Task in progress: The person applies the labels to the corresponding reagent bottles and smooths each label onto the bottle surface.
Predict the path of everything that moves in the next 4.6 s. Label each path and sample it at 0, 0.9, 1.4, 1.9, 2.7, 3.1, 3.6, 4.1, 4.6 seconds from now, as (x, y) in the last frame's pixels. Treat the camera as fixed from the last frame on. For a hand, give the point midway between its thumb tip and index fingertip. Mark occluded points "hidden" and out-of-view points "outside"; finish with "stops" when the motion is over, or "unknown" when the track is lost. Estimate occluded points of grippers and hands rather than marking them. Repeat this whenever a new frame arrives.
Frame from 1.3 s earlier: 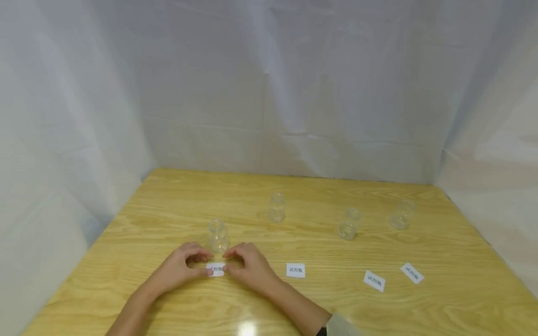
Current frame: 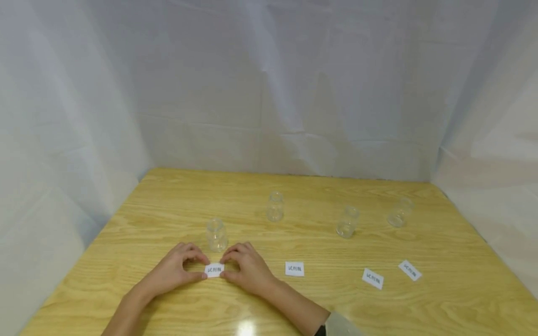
white printed label: (214, 270) (214, 270) (214, 270) (216, 268) (223, 261) (223, 263) (221, 267) stops
right hand: (216, 265) (216, 265) (216, 266) (217, 260) (221, 250) (220, 252) (219, 258) (212, 264) (216, 261)

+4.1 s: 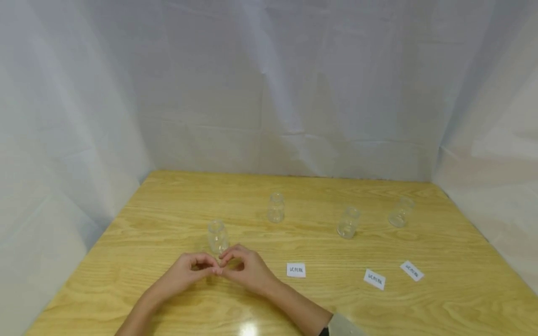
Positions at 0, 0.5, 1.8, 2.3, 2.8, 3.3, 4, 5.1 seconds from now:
white printed label: (220, 268) (220, 268) (217, 261) (216, 263) (216, 262) (217, 260) (223, 255) (227, 251)
glossy label backing paper: hidden hidden (201, 262) (193, 263) (185, 270) (191, 275) stops
left hand: (214, 265) (213, 264) (189, 258) (179, 260) (173, 265) (175, 258) (221, 259) (215, 254)
right hand: (213, 266) (217, 263) (221, 257) (222, 258) (222, 257) (223, 256) (225, 254) (229, 246)

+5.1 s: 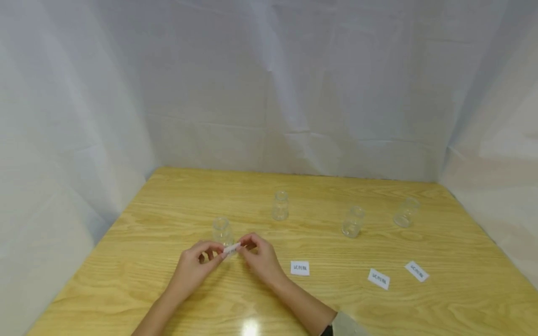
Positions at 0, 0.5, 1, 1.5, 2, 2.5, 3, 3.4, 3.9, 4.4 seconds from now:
white printed label: (232, 248) (226, 248) (224, 246) (223, 246) stops
left hand: (220, 251) (215, 245) (211, 246) (210, 245) (210, 243) (210, 243) (209, 241) (209, 241) (206, 241) (209, 235)
right hand: (233, 243) (230, 243) (226, 243) (225, 243) (226, 243) (227, 241) (224, 239) (224, 238) stops

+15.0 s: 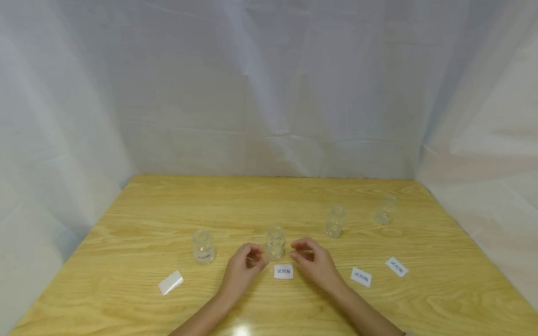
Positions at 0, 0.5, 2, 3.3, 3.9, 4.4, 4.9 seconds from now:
left hand: (260, 252) (271, 267) (276, 275) (275, 274) (274, 274) (273, 273) (268, 272)
right hand: (284, 247) (280, 267) (283, 259) (276, 274) (280, 271) (282, 271) (288, 270)

